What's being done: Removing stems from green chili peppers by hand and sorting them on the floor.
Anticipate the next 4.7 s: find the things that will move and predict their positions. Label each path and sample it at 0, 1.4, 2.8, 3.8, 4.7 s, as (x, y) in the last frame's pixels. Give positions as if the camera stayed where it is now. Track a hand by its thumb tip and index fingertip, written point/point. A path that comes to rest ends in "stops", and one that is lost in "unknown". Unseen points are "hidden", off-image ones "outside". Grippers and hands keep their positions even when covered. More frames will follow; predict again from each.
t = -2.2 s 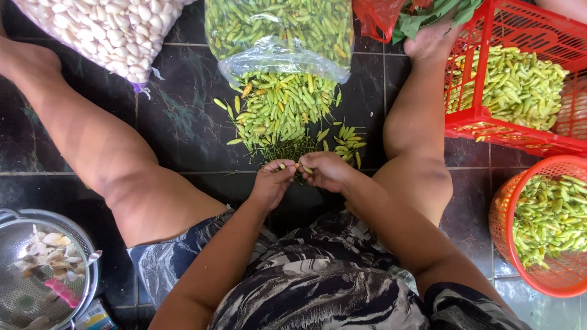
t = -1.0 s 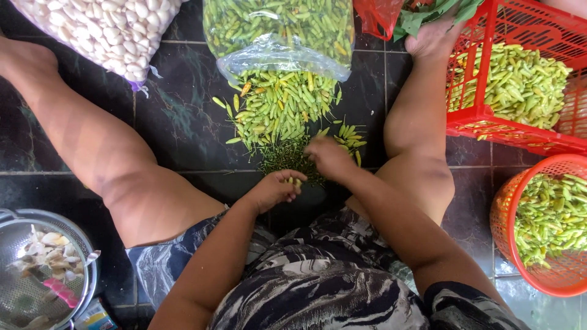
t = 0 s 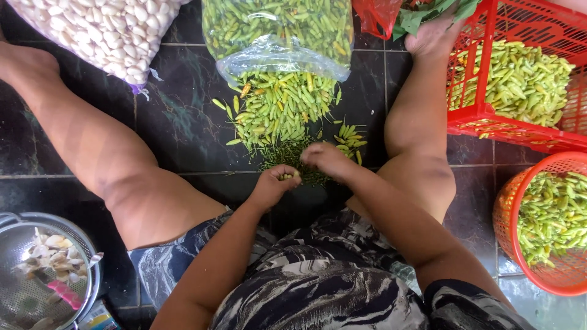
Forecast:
left hand: (298, 181)/(298, 176) (281, 159)/(282, 162) (293, 170)/(294, 170) (283, 164)/(283, 165) (288, 169)/(294, 167)
right hand: (304, 155)/(305, 158) (293, 171)/(301, 180) (335, 141)/(337, 148) (329, 131)/(329, 130) (334, 127)/(348, 126)

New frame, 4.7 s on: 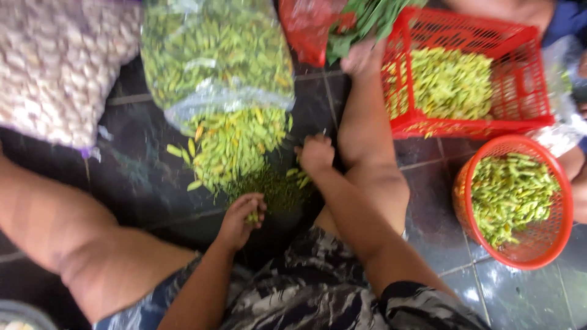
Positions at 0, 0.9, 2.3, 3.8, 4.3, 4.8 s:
handful of green chili peppers: (252, 216) (261, 207) (252, 200) (257, 209) stops
left hand: (254, 199)/(260, 196) (260, 194)/(266, 196) (266, 202)/(261, 197) (262, 197)/(265, 195) stops
right hand: (295, 149)/(308, 145) (265, 183)/(266, 183) (263, 194)/(260, 193) (318, 141)/(324, 142) (268, 192)/(272, 191) (307, 160)/(310, 158)

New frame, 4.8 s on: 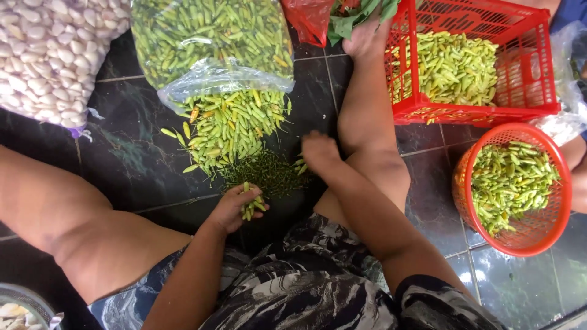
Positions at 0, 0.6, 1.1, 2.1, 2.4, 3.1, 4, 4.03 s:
handful of green chili peppers: (252, 204) (251, 200) (247, 205) (464, 81) hidden hidden hidden hidden
left hand: (258, 190)/(258, 192) (256, 184)/(256, 181) (252, 190)/(253, 188) (313, 172)/(314, 155) (273, 196)/(270, 183) (272, 202)/(273, 194) outside outside
right hand: (305, 153)/(308, 151) (257, 187)/(260, 186) (269, 181)/(267, 179) (488, 76)/(471, 63) (372, 100)/(369, 100) (291, 185)/(297, 184) (297, 151)/(301, 142) (297, 149)/(300, 141)

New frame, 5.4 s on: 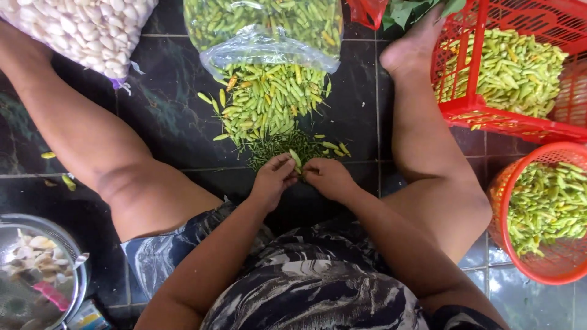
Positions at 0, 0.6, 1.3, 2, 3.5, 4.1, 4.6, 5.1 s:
handful of green chili peppers: (295, 159) (288, 165) (285, 168) (284, 167) (280, 165) (288, 191) (290, 175) (286, 176)
left hand: (291, 160)/(292, 157) (291, 163)/(292, 163) (295, 169)/(293, 167) (294, 170)/(292, 167) (291, 163)/(291, 163) (296, 175)/(296, 182) (306, 179)/(300, 172) (294, 171)/(294, 167)
right hand: (306, 173)/(304, 172) (301, 170)/(299, 172) (309, 163)/(311, 156) (299, 170)/(299, 162) (322, 138)/(329, 151) (322, 158)/(329, 160) (317, 159)/(321, 156) (329, 147)/(331, 147)

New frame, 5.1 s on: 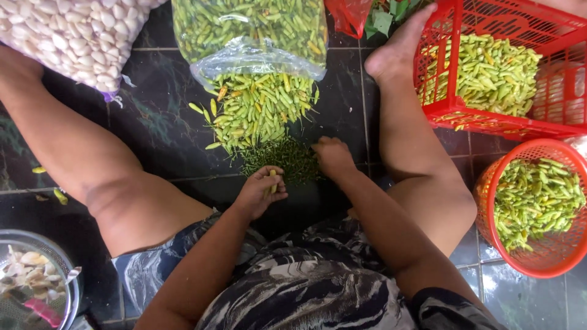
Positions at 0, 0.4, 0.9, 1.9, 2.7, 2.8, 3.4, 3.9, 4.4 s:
handful of green chili peppers: (273, 182) (276, 179) (278, 186) (274, 189) (268, 189) (265, 186) (260, 176) (276, 175) (265, 179)
left hand: (281, 177)/(281, 172) (290, 182)/(284, 176) (281, 180)/(282, 178) (281, 176)/(279, 172) (277, 175)/(279, 174) (271, 176)/(274, 170) (272, 168)/(269, 163) (289, 178)/(287, 175) (275, 170)/(276, 167)
right hand: (315, 151)/(317, 151) (288, 170)/(290, 172) (326, 151)/(328, 152) (311, 160)/(315, 160) (286, 157)/(289, 153) (289, 141)/(292, 132) (300, 135)/(302, 132) (290, 159)/(290, 165) (292, 144)/(292, 141)

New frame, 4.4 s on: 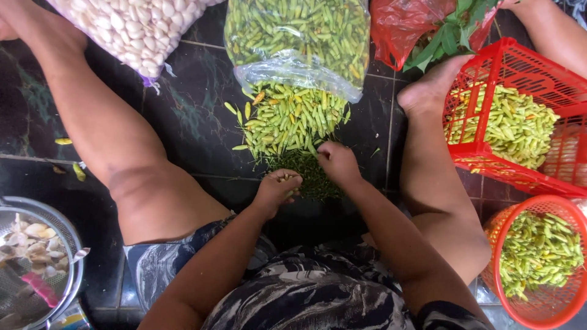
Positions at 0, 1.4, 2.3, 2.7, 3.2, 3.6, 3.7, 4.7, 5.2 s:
handful of green chili peppers: (287, 186) (302, 192) (295, 176) (292, 189) (291, 175) (298, 172) (311, 177) hidden hidden
left hand: (299, 179)/(299, 177) (310, 199)/(309, 200) (305, 177)/(303, 177) (302, 177)/(301, 177) (302, 173)/(301, 173) (311, 171)/(308, 165) (332, 174)/(328, 166) (299, 182)/(291, 166) (296, 177)/(293, 173)
right hand: (318, 157)/(317, 154) (309, 189)/(306, 184) (315, 172)/(318, 177) (320, 154)/(324, 152) (308, 179)/(307, 174) (317, 169)/(307, 167) (335, 163)/(315, 166) (482, 74)/(474, 58) unknown

